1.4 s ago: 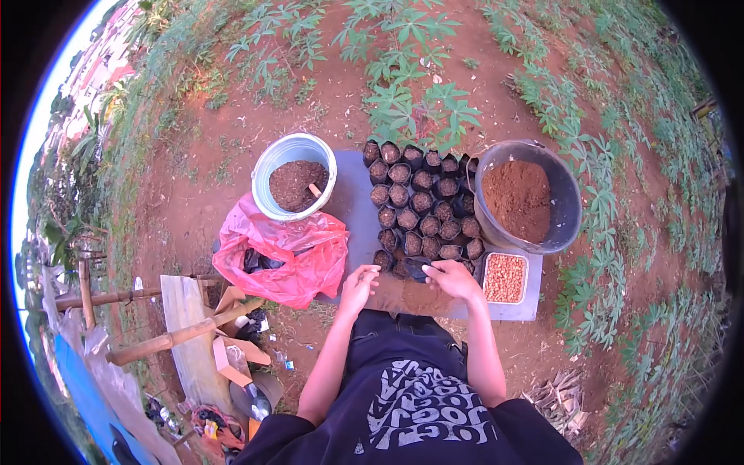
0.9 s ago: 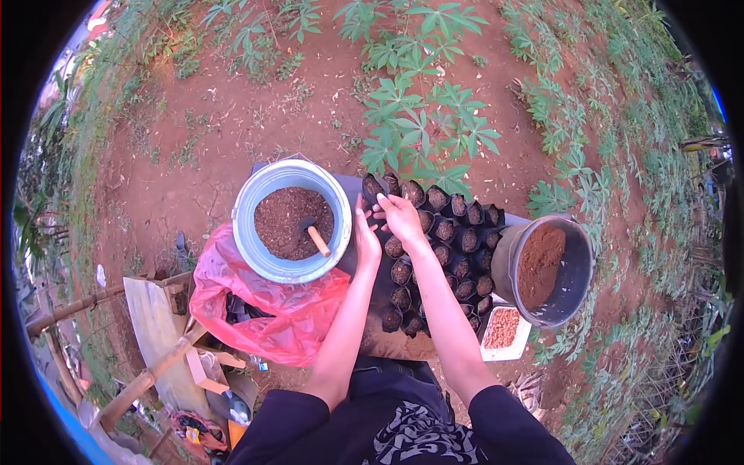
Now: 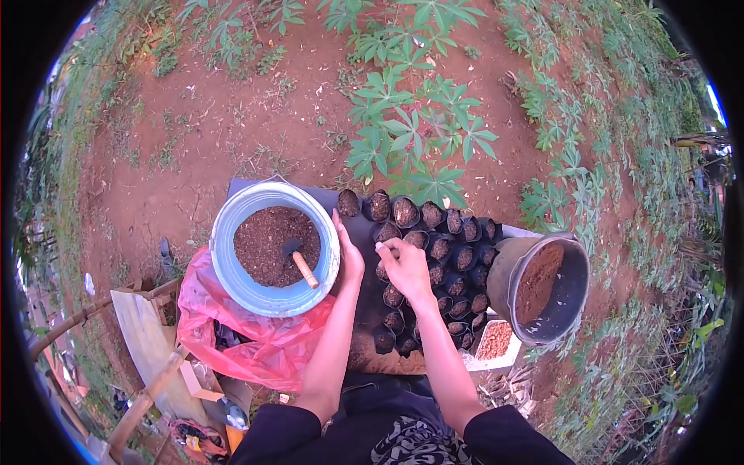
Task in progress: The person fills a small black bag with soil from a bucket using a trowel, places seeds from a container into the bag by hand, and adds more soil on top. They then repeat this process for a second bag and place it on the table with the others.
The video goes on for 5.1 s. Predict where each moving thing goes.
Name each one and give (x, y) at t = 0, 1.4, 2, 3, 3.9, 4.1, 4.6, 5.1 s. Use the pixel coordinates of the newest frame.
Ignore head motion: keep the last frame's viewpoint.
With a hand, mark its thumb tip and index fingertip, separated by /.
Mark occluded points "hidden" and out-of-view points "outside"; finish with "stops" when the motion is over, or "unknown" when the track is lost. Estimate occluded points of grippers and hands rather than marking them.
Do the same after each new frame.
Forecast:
empty small black plastic bag: hidden hidden hidden (257, 316) (329, 383) (359, 387) (365, 396) (351, 428)
left hand: (340, 224)/(337, 211) (376, 420)/(368, 414) (293, 393)/(286, 386) (261, 342)/(251, 322) (320, 413)/(326, 393) (348, 409)/(356, 394) (355, 403)/(358, 390) (344, 430)/(345, 420)
right hand: (380, 245)/(383, 251) (454, 409)/(456, 401) (379, 393)/(378, 383) (269, 327)/(260, 301) (343, 360)/(334, 367) (368, 371)/(362, 382) (382, 415)/(390, 408) (359, 439)/(365, 425)

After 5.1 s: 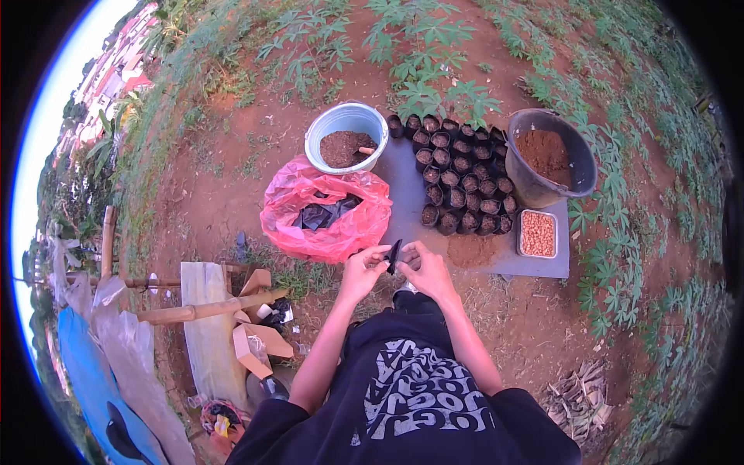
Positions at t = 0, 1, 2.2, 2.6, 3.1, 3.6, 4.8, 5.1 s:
empty small black plastic bag: (393, 256) (471, 294) (555, 243) (532, 237) (409, 223) (368, 205) (344, 148) (307, 149)
left hand: (386, 265)/(388, 248) (459, 306)/(460, 288) (544, 251)/(549, 239) (528, 242)/(532, 231) (399, 236)/(395, 224) (357, 220)/(353, 209) (334, 158)/(330, 146) (300, 154)/(298, 143)
right hand: (399, 264)/(407, 253) (483, 299)/(485, 290) (569, 249)/(567, 235) (541, 244)/(537, 231) (431, 227)/(425, 215) (387, 210)/(380, 198) (359, 153)/(361, 142) (349, 144)/(354, 135)

